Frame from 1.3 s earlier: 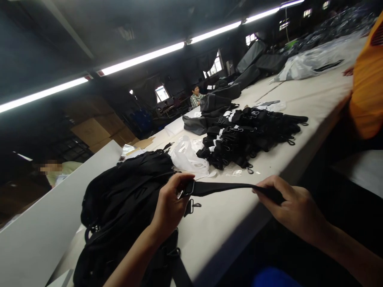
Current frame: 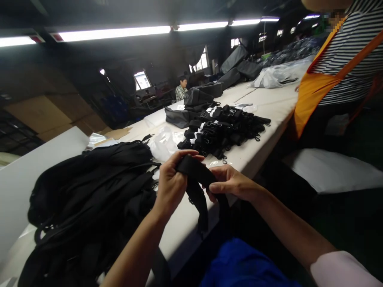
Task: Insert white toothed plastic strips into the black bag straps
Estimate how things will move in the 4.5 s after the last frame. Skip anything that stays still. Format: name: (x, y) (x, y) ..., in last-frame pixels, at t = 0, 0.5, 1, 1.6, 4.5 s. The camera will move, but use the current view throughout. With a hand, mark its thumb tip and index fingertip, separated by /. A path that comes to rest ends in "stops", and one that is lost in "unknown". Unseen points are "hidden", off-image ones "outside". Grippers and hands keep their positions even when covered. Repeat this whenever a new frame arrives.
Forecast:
black bag strap with hooks: (199, 175) (186, 167) (184, 175) (183, 176) (217, 189)
left hand: (195, 161)/(198, 153) (173, 146)/(171, 141) (175, 144)/(173, 142) (163, 142)/(165, 136) (213, 183)/(211, 185)
right hand: (209, 188)/(204, 188) (207, 186)/(202, 183) (202, 190)/(200, 194) (199, 208)/(198, 208) (214, 196)/(208, 179)

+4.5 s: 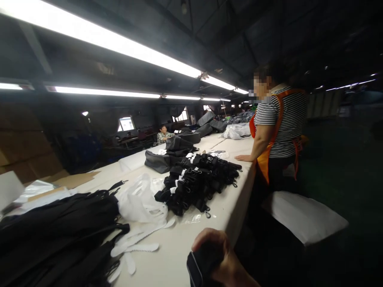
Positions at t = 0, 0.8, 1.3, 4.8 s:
black bag strap with hooks: (202, 265) (143, 229) (145, 230) (140, 239)
left hand: (197, 254)/(195, 258) (149, 237)/(151, 239) (147, 242)/(146, 238) unknown
right hand: (199, 279)/(192, 249) (143, 219)/(142, 215) (147, 218)/(146, 216) (134, 240)/(133, 241)

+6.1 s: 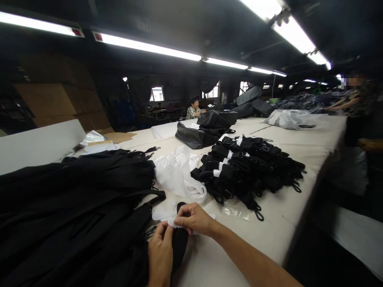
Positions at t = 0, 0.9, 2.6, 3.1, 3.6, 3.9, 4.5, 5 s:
black bag strap with hooks: (180, 238) (181, 233) (174, 212) (175, 217) (182, 240) (181, 241) (180, 233) (175, 226)
right hand: (171, 222)/(179, 224) (175, 225)/(172, 223) (174, 225)/(172, 223) (170, 224)/(177, 226) (176, 218)/(182, 222) (176, 217)/(178, 224) (174, 214)/(178, 222) (170, 222)/(173, 220)

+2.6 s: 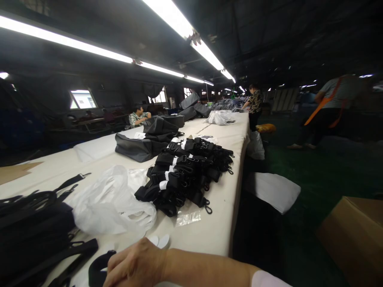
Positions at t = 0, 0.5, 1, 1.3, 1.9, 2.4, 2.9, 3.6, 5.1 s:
black bag strap with hooks: (102, 271) (105, 276) outside outside outside outside (170, 152) hidden hidden
white toothed plastic strip: hidden hidden outside outside outside outside (165, 145) hidden hidden
right hand: outside outside (107, 277)/(120, 275) (107, 275)/(112, 283) (98, 276)/(109, 284) outside/(98, 286) (164, 147)/(166, 140) (121, 267)/(117, 255) (132, 219)/(126, 211)

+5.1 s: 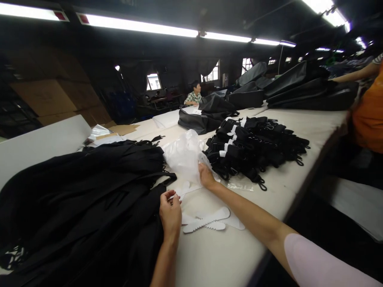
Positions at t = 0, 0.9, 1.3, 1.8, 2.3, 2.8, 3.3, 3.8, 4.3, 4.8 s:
bunch of white toothed plastic strips: hidden (192, 200) (186, 198) (191, 198) (198, 197) (199, 215) (208, 207) (150, 186) (170, 184) (199, 189)
left hand: (176, 194)/(174, 192) (182, 196)/(185, 195) (173, 196)/(172, 190) (175, 202)/(172, 187) (194, 198)/(196, 192) (197, 203)/(203, 222) (195, 215)/(201, 230) (155, 190)/(158, 188) (176, 189)/(179, 190) (205, 196)/(210, 197)
right hand: (199, 169)/(195, 163) (199, 206)/(195, 193) (193, 191)/(191, 185) (202, 195)/(203, 190) (198, 194)/(194, 192) (204, 197)/(198, 204) (204, 213)/(186, 203) (196, 223)/(199, 214) (204, 205)/(210, 207) (204, 191)/(200, 194)

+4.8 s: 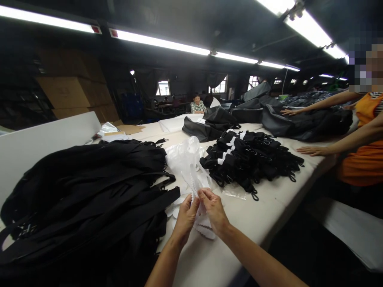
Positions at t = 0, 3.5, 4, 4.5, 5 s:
bunch of white toothed plastic strips: (194, 188) (212, 194) (205, 195) (195, 194) (187, 189)
left hand: (199, 195)/(203, 197) (213, 214)/(211, 219) (201, 204)/(211, 217) (198, 198)/(201, 205) (195, 199)/(194, 204)
right hand: (198, 190)/(195, 194) (217, 180)/(207, 186) (211, 195)/(203, 195) (214, 192)/(210, 189) unknown

